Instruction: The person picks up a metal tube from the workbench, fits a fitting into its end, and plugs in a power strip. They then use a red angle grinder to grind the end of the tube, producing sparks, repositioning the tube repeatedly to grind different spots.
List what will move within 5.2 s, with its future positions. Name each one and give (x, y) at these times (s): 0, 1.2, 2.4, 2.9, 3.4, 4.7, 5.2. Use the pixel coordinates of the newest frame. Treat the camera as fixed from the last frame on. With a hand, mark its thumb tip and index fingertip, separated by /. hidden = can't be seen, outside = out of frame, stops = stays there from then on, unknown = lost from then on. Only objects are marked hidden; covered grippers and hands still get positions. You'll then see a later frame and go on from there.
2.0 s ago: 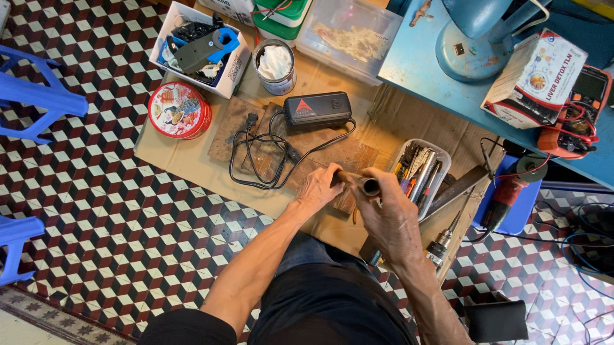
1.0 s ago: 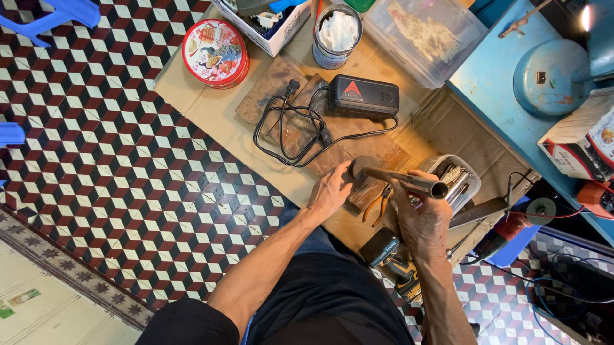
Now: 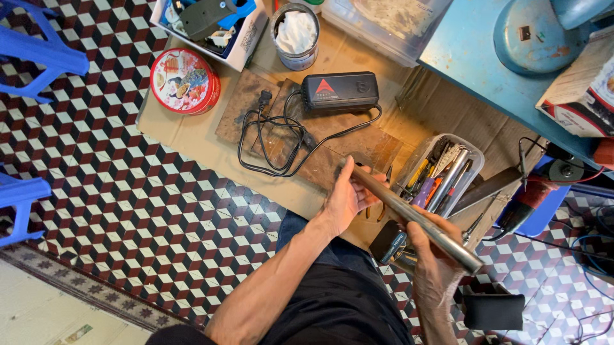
metal tube: (408, 214) (327, 148) hidden hidden hidden hidden hidden
round rusty metal fitting: (351, 172) (415, 160) (423, 163) (403, 169) (396, 169) (389, 147) (385, 135)
left hand: (348, 165)/(362, 167) (387, 154)/(398, 134) (391, 167)/(403, 153) (388, 173)/(399, 151) (384, 175)/(393, 149) (384, 139)/(390, 127) (393, 121)/(397, 103)
right hand: (413, 228)/(422, 213) (445, 163)/(414, 140) (396, 167)/(481, 143) (373, 174)/(450, 154) (367, 174)/(441, 153) (392, 127)/(421, 113) (392, 114)/(403, 99)

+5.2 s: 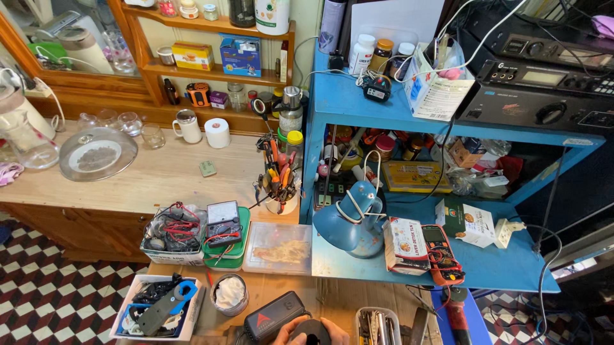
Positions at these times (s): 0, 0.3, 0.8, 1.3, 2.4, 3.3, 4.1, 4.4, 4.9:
round rusty metal fitting: (311, 335) (306, 332) (311, 331) (317, 329) outside outside outside outside outside
black headlamp with gold rim: (376, 87) (376, 87) (368, 86) hidden outside outside outside outside (419, 330)
left hand: (310, 323)/(308, 307) (306, 316)/(304, 302) (304, 278)/(302, 270) (304, 330)/(307, 319) outside/(313, 334) outside outside/(316, 344) outside/(315, 342) outside/(314, 331)
right hand: (306, 318)/(309, 304) (381, 267)/(383, 252) (362, 100)/(374, 75) (439, 218)/(432, 211) outside/(390, 344) outside outside outside (407, 328)/(427, 306)

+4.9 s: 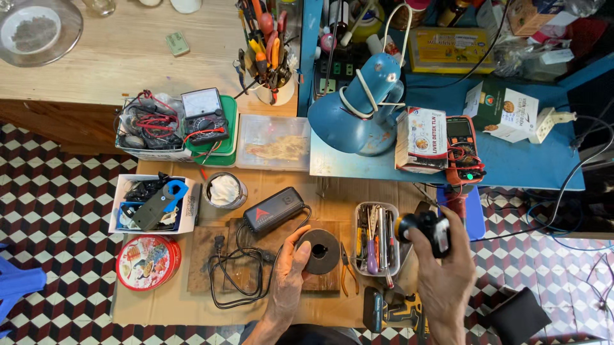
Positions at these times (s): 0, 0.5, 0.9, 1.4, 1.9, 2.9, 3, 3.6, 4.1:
metal tube: hidden hidden hidden (371, 277) (366, 304) (338, 311) (340, 311) (348, 307) (351, 307)
round rusty metal fitting: (319, 251) (316, 247) (313, 247) (289, 245) (311, 251) (306, 251) stops
black headlamp with gold rim: (426, 233) (337, 150) (332, 154) stops
left hand: (303, 244)/(309, 228) (302, 241)/(307, 226) (300, 240)/(308, 226) (294, 247)/(285, 228) (302, 267)/(322, 250) (304, 254)/(313, 254) (305, 252)/(315, 252) (316, 249)/(328, 248) (321, 253)/(329, 245)
right hand: (413, 231)/(441, 208) (328, 153)/(336, 138) (309, 260)/(311, 233) (361, 255)/(355, 266) (364, 274)/(347, 281) (323, 297)/(327, 279) (324, 299)/(329, 277) (333, 299)/(345, 269) (335, 299)/(349, 269)

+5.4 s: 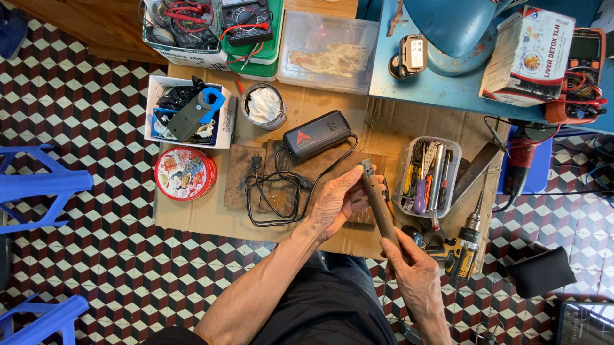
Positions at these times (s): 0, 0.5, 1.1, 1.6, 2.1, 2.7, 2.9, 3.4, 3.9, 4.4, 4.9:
metal tube: (392, 243) (391, 243) (397, 244) (399, 245) (394, 232) (391, 222) (374, 208) (338, 196) (283, 222) (332, 193) (381, 182)
left hand: (355, 170)/(372, 172) (362, 174)/(375, 177) (367, 179)/(377, 166) (360, 170)/(379, 163) (390, 221)/(400, 201) (399, 216)/(407, 192) (400, 196)/(403, 174) (369, 182)/(369, 166) (313, 202)/(309, 194) (363, 240)/(366, 230) (354, 224)/(356, 215)
right hand: (384, 244)/(387, 227) (382, 244)/(388, 227) (386, 247)/(403, 232) (389, 250)/(405, 237) (383, 244)/(394, 231) (374, 236)/(383, 228) (359, 222)/(364, 209) (397, 203)/(389, 200) (355, 207)/(358, 193) (368, 244)/(374, 231) (367, 222)/(369, 229)

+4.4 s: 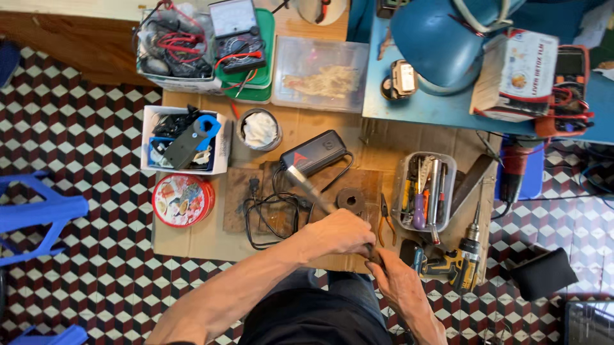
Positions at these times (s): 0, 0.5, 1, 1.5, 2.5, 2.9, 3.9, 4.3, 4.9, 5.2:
metal tube: (331, 211) (378, 195) (379, 190) (397, 215) (326, 262) (526, 282) (447, 300) (449, 305) (426, 298) (425, 308)
red angle grinder: (512, 165) (512, 165) (512, 165) (512, 165) (501, 192) (572, 287) (574, 253) (559, 257) (525, 261) (512, 258)
left hand: (365, 258)/(367, 247) (355, 241)/(356, 232) (387, 209)/(379, 202) (406, 217)/(399, 214) (354, 275)/(343, 271) (537, 314)/(526, 292) (489, 336)/(475, 309) (483, 337)/(478, 312) (466, 324)/(446, 291) (460, 330)/(445, 299)
right hand: (371, 262)/(375, 247) (367, 237)/(370, 243) (370, 240)/(369, 251) (485, 281)/(466, 277) (491, 182)/(499, 178) (582, 277)/(578, 273) outside/(588, 233) (613, 267)/(582, 241) (568, 267)/(542, 244) (545, 258)/(523, 242)

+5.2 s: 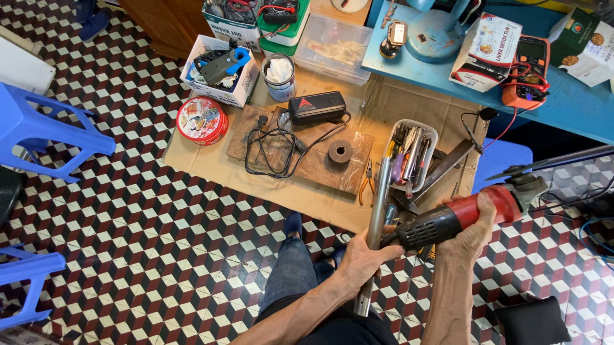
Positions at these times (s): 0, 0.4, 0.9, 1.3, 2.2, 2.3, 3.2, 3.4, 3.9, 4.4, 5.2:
metal tube: (374, 233) (361, 233) (365, 218) (357, 199) (296, 152) (297, 156) (278, 128) (275, 125) (297, 149) (299, 149) (308, 197)
red angle grinder: (464, 214) (458, 228) (451, 209) (445, 183) (354, 222) (353, 217) (369, 215) (365, 209) (354, 204) (350, 200) (391, 257)
left hand: (400, 250)/(395, 233) (380, 236)/(378, 237) (392, 249)/(382, 222) (374, 239)/(364, 221) (308, 150)/(310, 156) (308, 149)/(309, 155) (278, 113)/(283, 112) (277, 114)/(283, 115) (304, 140)/(302, 142) (306, 138)/(298, 144) (321, 186)/(317, 192)
right hand: (486, 197)/(474, 196) (473, 208)/(462, 207) (450, 198)/(457, 198) (465, 204)/(448, 180) (338, 244)/(364, 250) (337, 239)/(363, 243) (354, 248)/(385, 239) (351, 242)/(379, 235) (345, 239)/(365, 227) (347, 238)/(368, 225) (373, 288)/(400, 271)

